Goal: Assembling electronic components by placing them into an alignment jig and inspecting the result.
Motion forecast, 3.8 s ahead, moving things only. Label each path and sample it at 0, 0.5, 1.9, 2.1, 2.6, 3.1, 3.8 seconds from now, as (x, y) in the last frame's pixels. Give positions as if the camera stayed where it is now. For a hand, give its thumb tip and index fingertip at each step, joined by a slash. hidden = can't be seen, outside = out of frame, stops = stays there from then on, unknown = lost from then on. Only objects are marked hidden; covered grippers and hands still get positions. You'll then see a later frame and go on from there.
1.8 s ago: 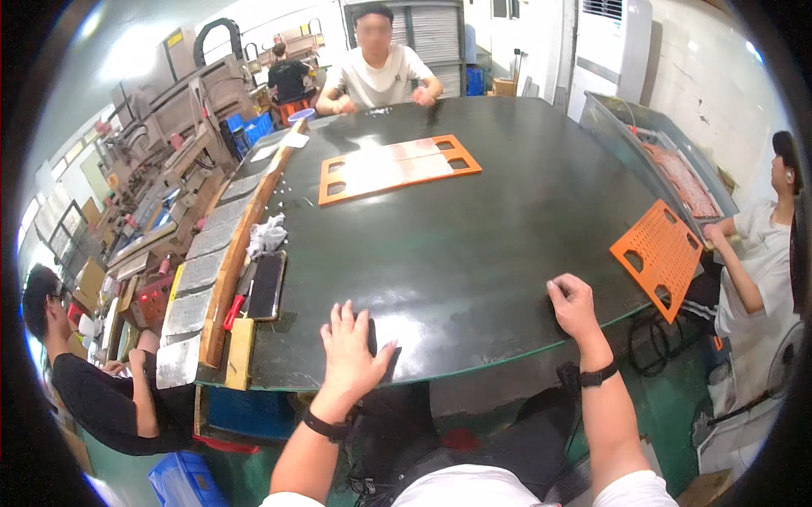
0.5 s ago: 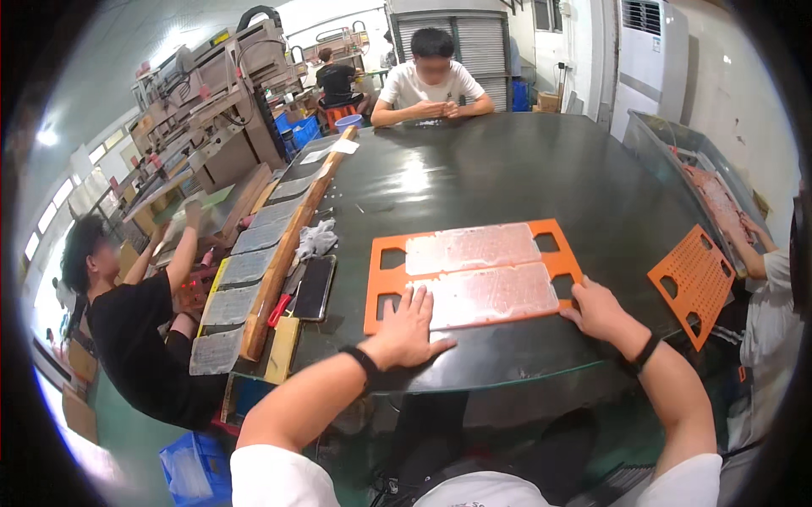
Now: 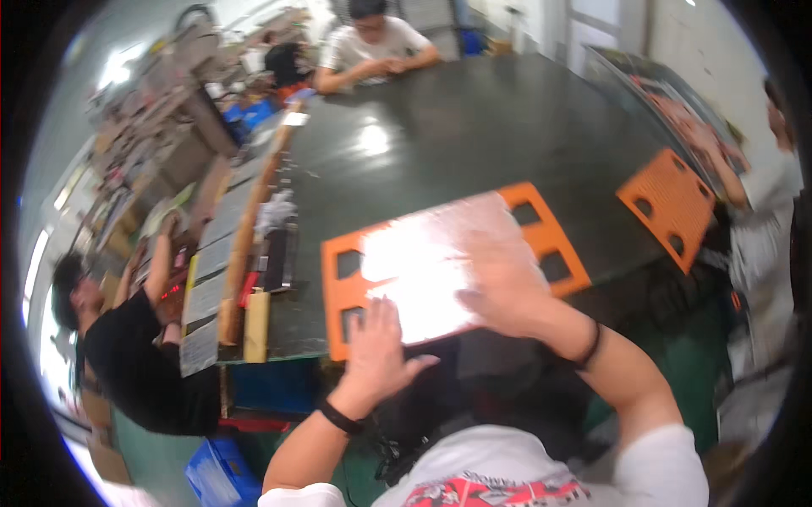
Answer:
left hand: (429, 358)/(389, 303) (516, 315)/(479, 268) (380, 341)/(331, 304) (448, 322)/(416, 306) (430, 333)/(384, 282) (427, 339)/(390, 280) (406, 291)/(391, 244)
right hand: (466, 292)/(464, 251) (489, 298)/(501, 248) unknown

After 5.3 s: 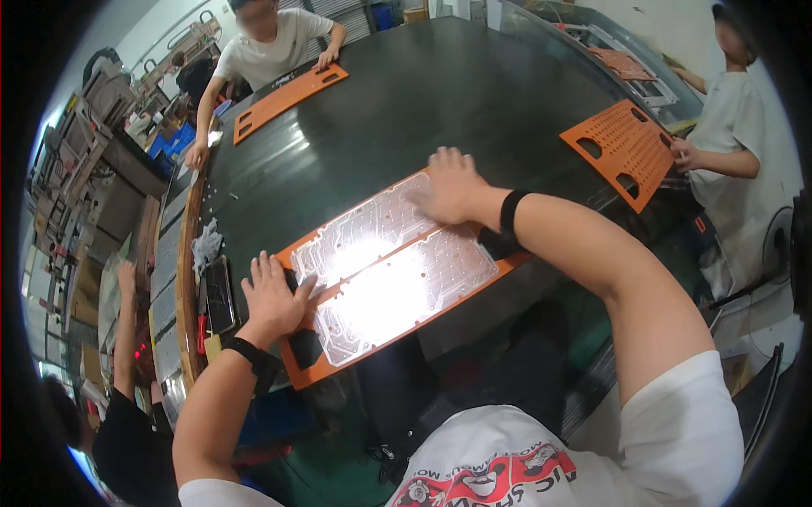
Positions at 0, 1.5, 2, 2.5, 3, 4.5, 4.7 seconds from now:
orange alignment jig: (387, 264) (387, 264) (387, 264) (399, 266) (422, 314) (396, 185) (541, 94)
clear keyboard circuit membrane: (368, 233) (368, 233) (368, 233) (377, 239) (402, 278) (408, 275) (408, 275)
clear keyboard circuit membrane: (403, 294) (403, 294) (403, 294) (408, 300) (430, 351) (388, 211) (388, 211)
left hand: (311, 281)/(269, 254) (274, 355)/(261, 331) (305, 433)/(268, 414) (292, 389)/(266, 321) (297, 386)/(283, 351) (246, 190)/(269, 192) (510, 219)/(515, 169)
right hand: (404, 196)/(430, 155) (535, 191)/(536, 175) (562, 315)/(544, 286) (512, 194)/(481, 185) (552, 263)/(516, 243) (530, 141)/(531, 167) (577, 97)/(568, 105)

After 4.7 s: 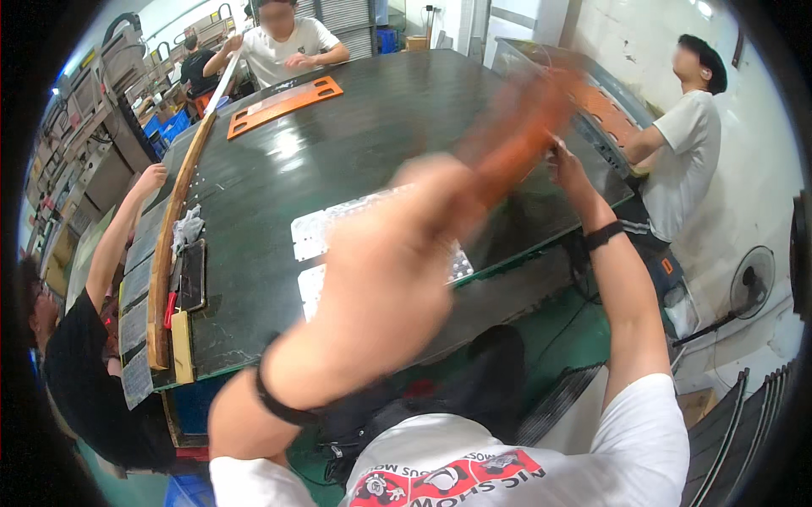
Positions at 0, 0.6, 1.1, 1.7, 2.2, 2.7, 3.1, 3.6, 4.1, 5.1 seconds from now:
orange alignment jig: (514, 133) (569, 228) (574, 191) stops
clear keyboard circuit membrane: (368, 281) (368, 281) (368, 281) (368, 281) (364, 301) (388, 309) (504, 352) (546, 396) (556, 479) (563, 485)
left hand: (461, 217)/(469, 178) (551, 282)/(562, 258) (447, 361)/(443, 341) (413, 361)/(414, 345) (429, 358)/(433, 344) (427, 356)/(430, 335) (462, 378)/(478, 352) (516, 381)/(553, 374) (545, 395)/(577, 388) (472, 333)/(490, 311)
right hand: (548, 139)/(539, 146) (584, 310)/(570, 295) (531, 255)/(523, 267) (491, 263)/(489, 258) (467, 250)/(461, 264) (471, 275)/(465, 288) (597, 360)/(584, 366) (567, 445)/(559, 439) outside (577, 458)/(569, 458)

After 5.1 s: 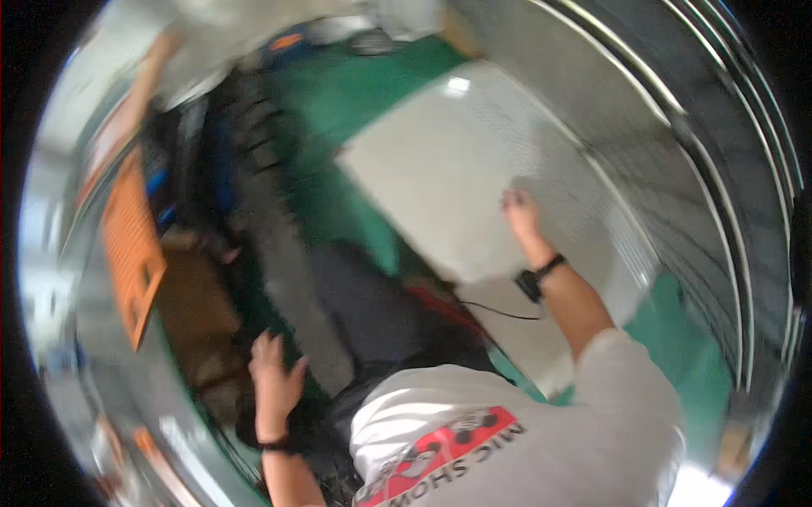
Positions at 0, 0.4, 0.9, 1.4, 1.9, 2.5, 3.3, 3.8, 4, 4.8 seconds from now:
clear keyboard circuit membrane: (197, 459) (197, 459) (219, 446) (229, 406) (234, 390) (408, 314) (590, 323) (592, 306) (596, 309) hidden
left hand: (302, 362)/(278, 338) (349, 359)/(319, 346) (335, 355)/(315, 343) (315, 353)/(291, 339) (291, 361)/(273, 349) (381, 348)/(378, 314) (279, 376)/(272, 338) (266, 387)/(257, 351) (262, 395)/(250, 364) (303, 499)/(269, 503)
right hand: (508, 192)/(505, 200) (200, 330)/(185, 335) (184, 361)/(181, 379) (206, 309)/(219, 308) (198, 325)/(213, 327) (508, 293)/(495, 294) (615, 361)/(611, 358) (628, 343)/(620, 343) (636, 363)/(627, 368) (206, 353)/(201, 338)

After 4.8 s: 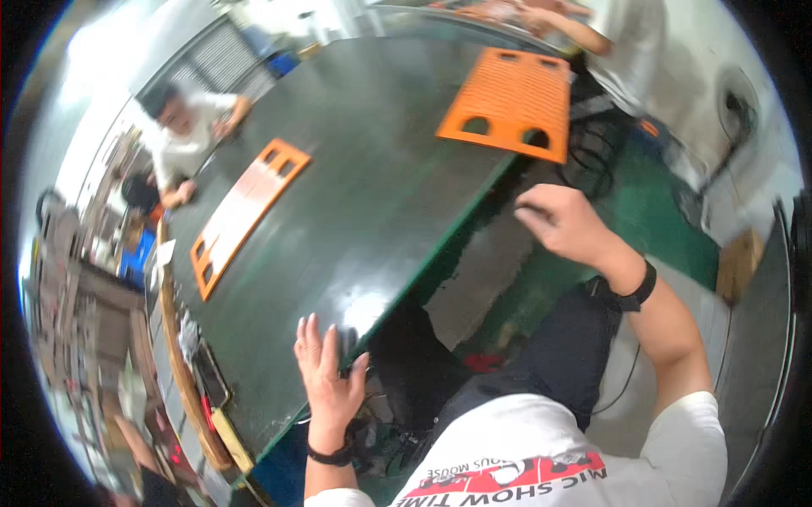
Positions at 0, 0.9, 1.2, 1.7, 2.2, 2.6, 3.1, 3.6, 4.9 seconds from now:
orange alignment jig: (246, 212) (250, 213) (275, 234) (333, 275) (350, 277) stops
clear keyboard circuit membrane: (236, 204) (241, 196) (262, 215) (309, 253) (318, 256) stops
clear keyboard circuit membrane: (251, 221) (251, 224) (280, 246) (349, 293) (352, 298) (352, 298) (352, 298) (352, 298) (358, 303)
left hand: (359, 359)/(336, 328) (354, 382)/(300, 363) (345, 376)/(292, 357) (353, 366)/(301, 344) (390, 316)/(344, 305) (374, 305)/(324, 281) (305, 337)/(259, 323) (321, 317)/(272, 296) (277, 363)/(267, 351)
right hand: (523, 217)/(524, 206) (318, 196)/(324, 179) (359, 212)/(365, 194) (405, 238)/(405, 206) (389, 271)/(382, 220) (393, 269)/(383, 213) (356, 254)/(345, 222) (347, 239)/(337, 200) (408, 183)/(392, 182)

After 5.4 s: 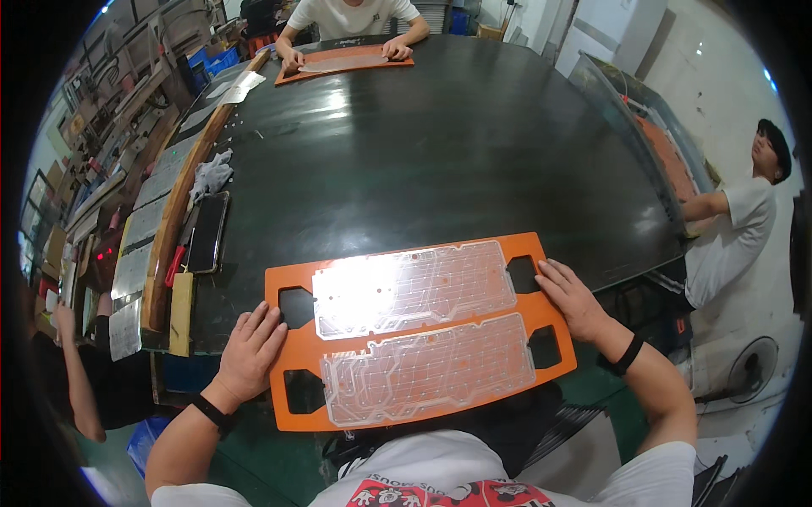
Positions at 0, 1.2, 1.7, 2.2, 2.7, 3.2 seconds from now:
orange alignment jig: (421, 330) (404, 245) (470, 129) (607, 287) (618, 244) (618, 244)
clear keyboard circuit membrane: (414, 288) (436, 314) (427, 286) stops
clear keyboard circuit membrane: (429, 370) hidden (406, 215) stops
left hand: (275, 352)/(282, 328) (269, 228)/(261, 260) (376, 113)/(382, 133) (575, 353)/(600, 335) (424, 395)/(424, 376) (401, 380)/(398, 365)
right hand: (550, 306)/(539, 277) (524, 220)/(533, 232) (594, 190)/(592, 187) (616, 382)/(605, 345) (594, 303)/(571, 304) (496, 289)/(490, 263)

